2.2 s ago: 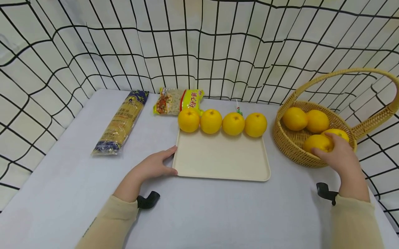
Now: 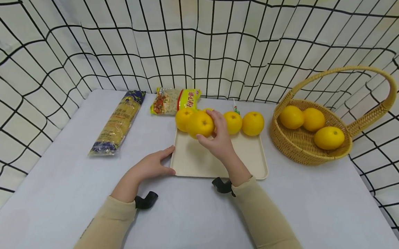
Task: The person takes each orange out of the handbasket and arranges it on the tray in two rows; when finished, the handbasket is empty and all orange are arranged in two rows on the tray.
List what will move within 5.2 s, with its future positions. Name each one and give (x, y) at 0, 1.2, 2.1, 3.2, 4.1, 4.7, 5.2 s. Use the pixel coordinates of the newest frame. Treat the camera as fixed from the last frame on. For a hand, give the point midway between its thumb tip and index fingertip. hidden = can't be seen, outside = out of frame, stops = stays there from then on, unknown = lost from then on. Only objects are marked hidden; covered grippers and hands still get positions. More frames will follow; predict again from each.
orange: (200, 124) (185, 137) stops
right hand: (194, 123) (179, 134) (179, 137) (240, 105) (281, 116) stops

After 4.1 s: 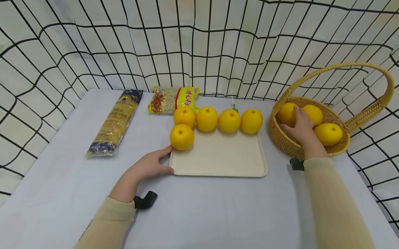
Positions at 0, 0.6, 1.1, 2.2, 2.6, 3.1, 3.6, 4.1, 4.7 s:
orange: (289, 114) (288, 117) (287, 118) (306, 116) (289, 121) (243, 121) (211, 128) (207, 134) (206, 137)
right hand: (280, 114) (280, 119) (280, 116) (298, 114) (286, 120) (237, 123) (207, 128) (203, 134) (202, 136)

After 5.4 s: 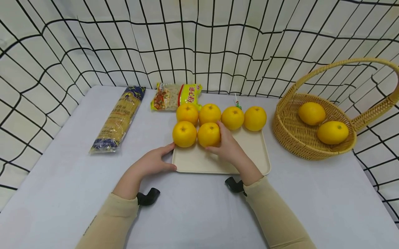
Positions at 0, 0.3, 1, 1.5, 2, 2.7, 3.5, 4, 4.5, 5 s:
orange: (333, 133) (333, 133) (330, 129) (329, 132) (328, 131) (324, 129) (299, 118) (255, 121) (239, 129) (235, 135)
right hand: (204, 133) (212, 126) (316, 118) (324, 120) (321, 123) (318, 124) (296, 114) (251, 117) (234, 125) (229, 130)

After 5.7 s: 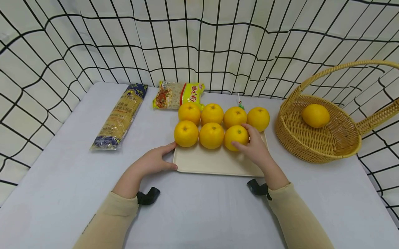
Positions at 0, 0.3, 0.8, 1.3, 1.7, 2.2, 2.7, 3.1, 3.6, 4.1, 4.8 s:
orange: (316, 116) (316, 116) (316, 116) (316, 116) (316, 116) (315, 116) (314, 117) (311, 118) (310, 121) (311, 122) (300, 119)
right hand: (230, 133) (229, 133) (229, 133) (259, 117) (307, 116) (307, 116) (306, 116) (302, 120) (301, 118) (303, 119) (298, 117)

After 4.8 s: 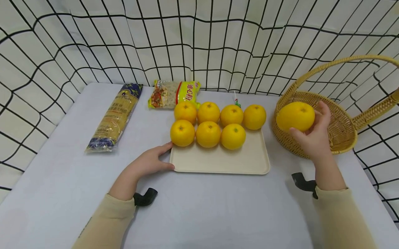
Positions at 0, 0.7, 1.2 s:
orange: (295, 117) (264, 135) (260, 137)
right hand: (294, 115) (258, 132) (254, 135)

